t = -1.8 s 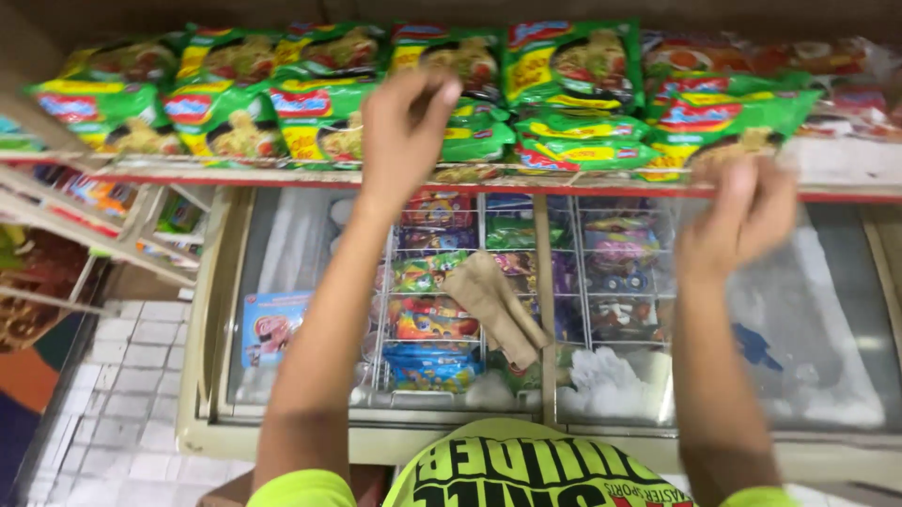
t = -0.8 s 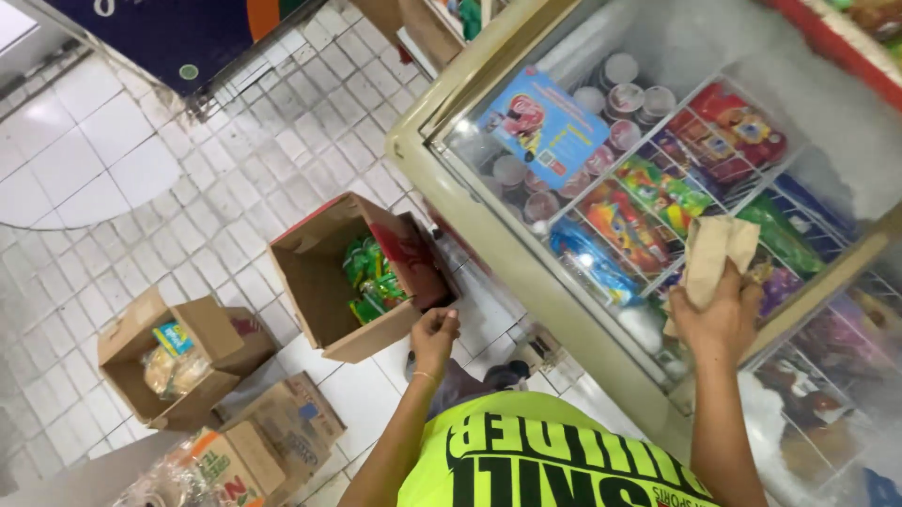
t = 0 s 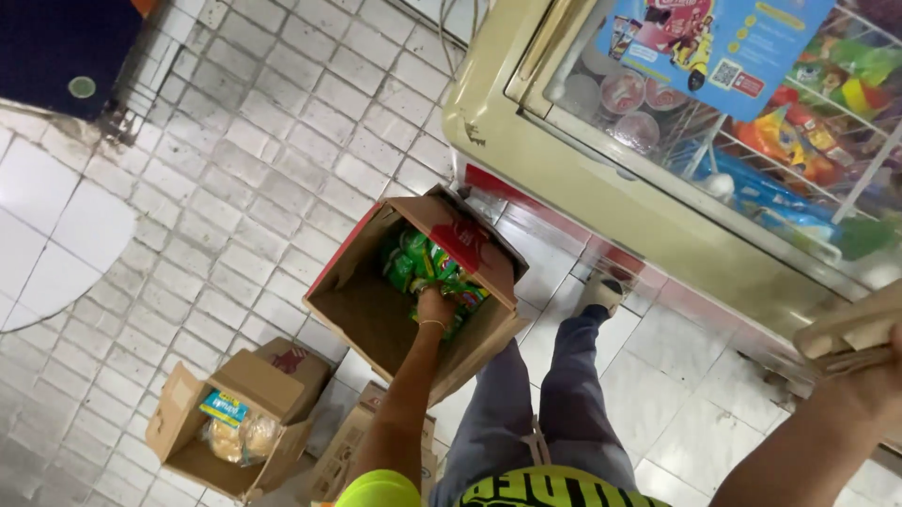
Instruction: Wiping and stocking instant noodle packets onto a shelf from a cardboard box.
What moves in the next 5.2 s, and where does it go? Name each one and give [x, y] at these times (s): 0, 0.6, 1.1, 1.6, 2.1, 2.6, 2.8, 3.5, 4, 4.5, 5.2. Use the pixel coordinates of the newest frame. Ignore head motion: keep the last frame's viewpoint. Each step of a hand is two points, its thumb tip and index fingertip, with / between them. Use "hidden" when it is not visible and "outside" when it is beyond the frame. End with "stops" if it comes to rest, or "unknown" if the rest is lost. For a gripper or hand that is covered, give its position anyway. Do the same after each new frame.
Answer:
beige folded cloth: [854, 332] [852, 274] outside outside outside outside outside outside outside outside outside
green instant noodle packet: [434, 286] [440, 298] [403, 311] outside outside outside [874, 208] [900, 205] outside outside [850, 196]
left hand: [452, 298]/[443, 286] [467, 276]/[459, 269] [395, 344]/[389, 330] outside outside [845, 204]/[824, 218] [806, 211]/[788, 222] [845, 204]/[833, 220] outside outside [829, 226]/[828, 176]
right hand: [901, 335]/[869, 308] [774, 343]/[816, 268] outside outside outside outside outside outside outside outside outside

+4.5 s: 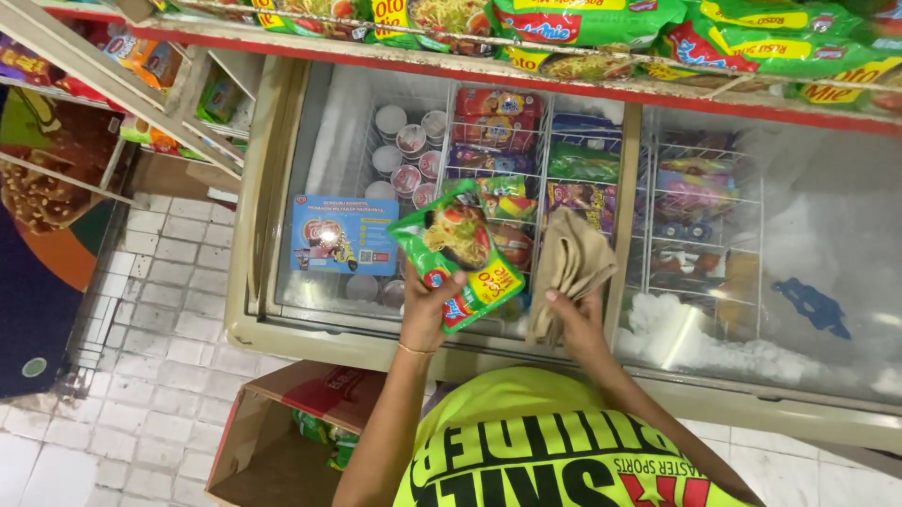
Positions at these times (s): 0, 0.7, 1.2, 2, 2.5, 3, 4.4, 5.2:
beige folded cloth: [569, 268] [484, 254] [484, 217] [499, 239] [515, 244] [472, 270] [551, 213] [545, 315]
green instant noodle packet: [457, 256] [498, 292] [499, 290] [536, 282] [495, 282] [510, 247] [491, 263] [509, 267]
left hand: [465, 272]/[436, 243] [492, 315]/[484, 284] [500, 307]/[490, 269] [518, 307]/[493, 238] [445, 259]/[489, 248] [467, 290]/[475, 279] [460, 275]/[472, 262] [478, 287]/[423, 261]
right hand: [554, 300]/[566, 274] [494, 303]/[497, 268] [501, 255]/[513, 229] [542, 278]/[526, 270] [502, 283]/[508, 235] [476, 309]/[481, 278] [534, 252]/[551, 231] [548, 263]/[532, 261]

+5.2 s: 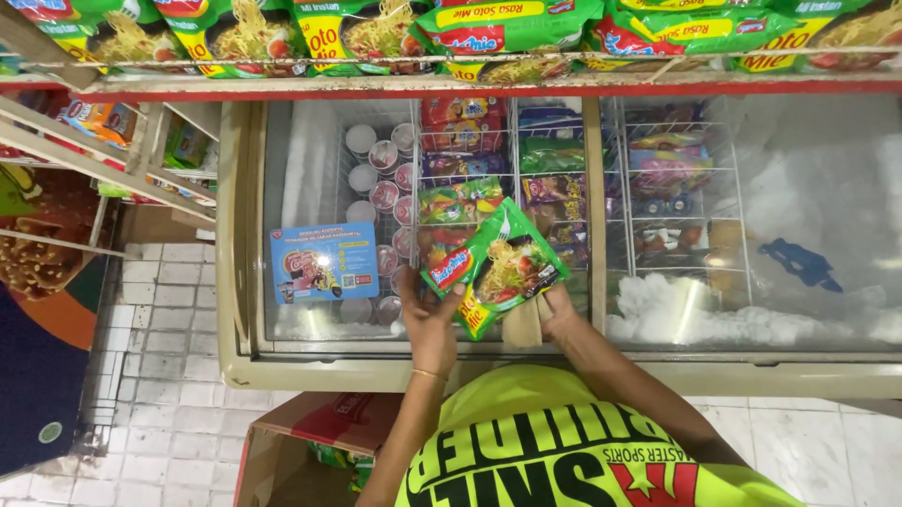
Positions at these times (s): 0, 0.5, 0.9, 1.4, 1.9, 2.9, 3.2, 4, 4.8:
beige folded cloth: [524, 318] [568, 231] [447, 261] [484, 219] [486, 214] [498, 242] stops
green instant noodle packet: [496, 268] [475, 260] [463, 269] [464, 273] [408, 260] [464, 283] [465, 253] outside outside
left hand: [466, 291]/[410, 271] [443, 276]/[431, 273] [444, 279]/[433, 274] [448, 281]/[436, 279] [359, 278]/[351, 266] [430, 287]/[429, 283] [399, 267]/[397, 265] outside outside
right hand: [537, 257]/[521, 257] [571, 236]/[555, 223] [465, 281]/[474, 249] [490, 247]/[508, 216] [494, 244]/[504, 195] [491, 302]/[477, 282] [523, 268]/[535, 254] outside outside

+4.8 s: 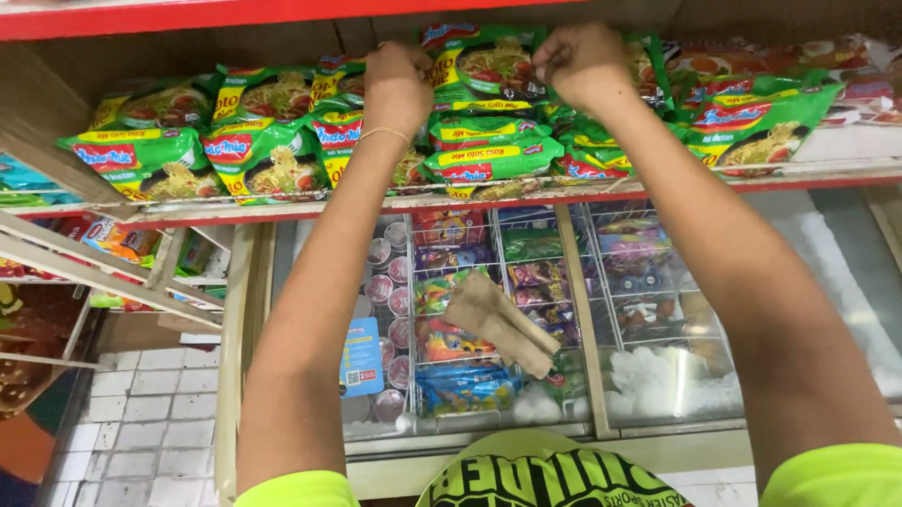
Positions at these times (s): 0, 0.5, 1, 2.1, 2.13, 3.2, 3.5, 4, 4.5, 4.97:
beige folded cloth: [500, 323] [500, 323] [500, 323] [505, 302] [506, 302] [468, 385] [416, 450] [388, 490] [354, 490] [367, 496]
green instant noodle packet: [483, 68] [485, 61] [482, 65] [514, 60] [514, 60] hidden hidden hidden hidden hidden
left hand: [413, 84]/[428, 71] [415, 81]/[429, 68] [436, 77]/[431, 72] [402, 428]/[402, 425] [399, 440]/[399, 437] outside outside outside outside outside
right hand: [549, 73]/[541, 68] [547, 71]/[540, 68] [536, 73]/[539, 62] [537, 370]/[535, 354] [537, 368]/[535, 352] [492, 439]/[483, 387] [434, 495]/[420, 441] outside/[392, 491] outside/[365, 490] outside/[373, 493]

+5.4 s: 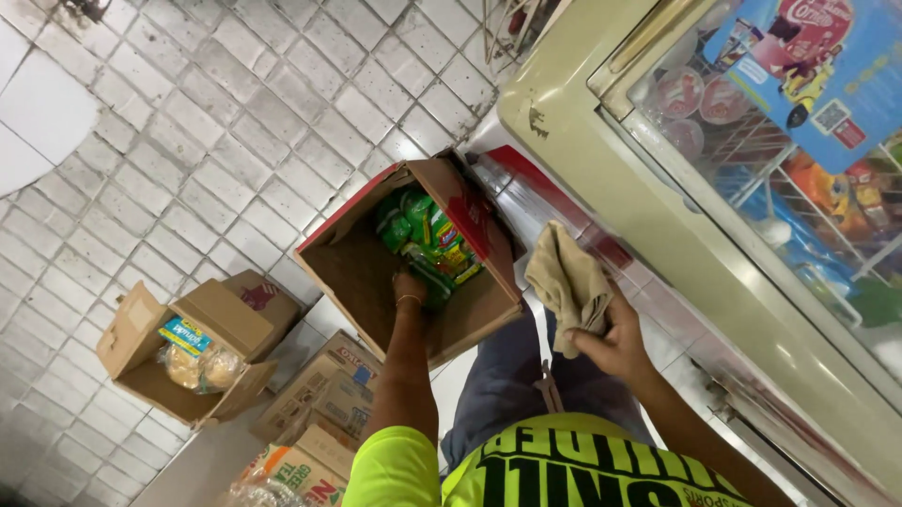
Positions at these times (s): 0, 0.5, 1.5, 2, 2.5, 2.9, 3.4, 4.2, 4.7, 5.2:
beige folded cloth: [568, 284] [554, 281] [852, 430] outside outside outside outside outside outside outside
green instant noodle packet: [427, 279] [424, 281] [675, 340] outside outside outside outside outside outside outside
left hand: [417, 278]/[412, 272] [417, 277]/[408, 279] [619, 394]/[624, 331] outside outside outside [901, 321]/outside outside outside outside
right hand: [566, 337]/[579, 281] [560, 331]/[569, 291] [828, 493]/[795, 416] outside outside outside outside outside outside outside

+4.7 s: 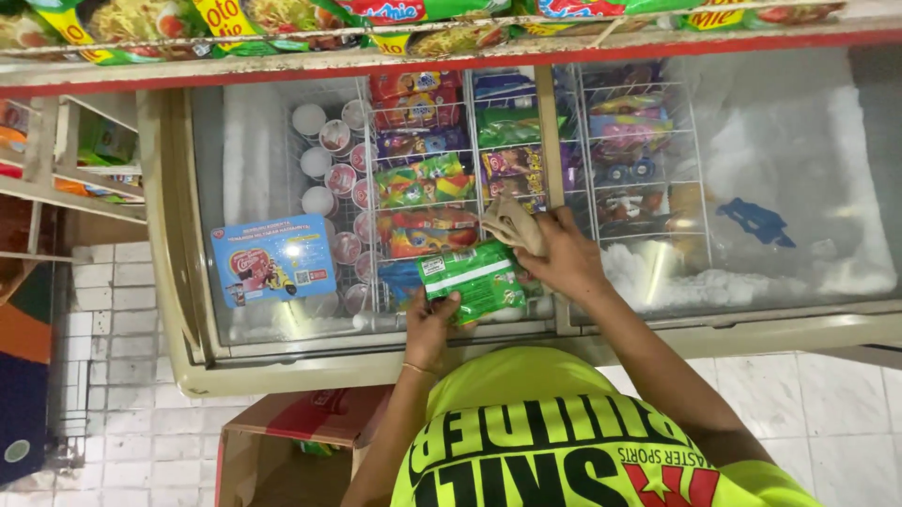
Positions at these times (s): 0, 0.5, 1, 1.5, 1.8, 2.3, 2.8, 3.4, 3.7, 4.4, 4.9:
beige folded cloth: [514, 225] [490, 249] [541, 256] [564, 239] [564, 225] [516, 223] [494, 248] [539, 229] [534, 237] [514, 236] [516, 234]
green instant noodle packet: [474, 282] [460, 281] [505, 291] [485, 266] [491, 267] [480, 277] [477, 281] [501, 276] [488, 283] [478, 292] [441, 263]
left hand: [457, 292]/[444, 280] [442, 282]/[436, 274] [480, 320]/[474, 291] [458, 301]/[429, 245] [442, 283]/[430, 248] [450, 276]/[454, 267] [447, 286]/[452, 278] [433, 277]/[448, 267] [448, 274]/[444, 277] [426, 278]/[436, 288] [408, 269]/[408, 275]
right hand: [519, 257]/[534, 221] [497, 276]/[513, 248] [563, 250]/[526, 257] [580, 252]/[555, 230] [571, 248]/[551, 222] [501, 254]/[525, 211] [497, 280]/[514, 249] [533, 257]/[560, 227] [529, 267]/[545, 234] [513, 265]/[532, 237] [514, 261]/[532, 238]

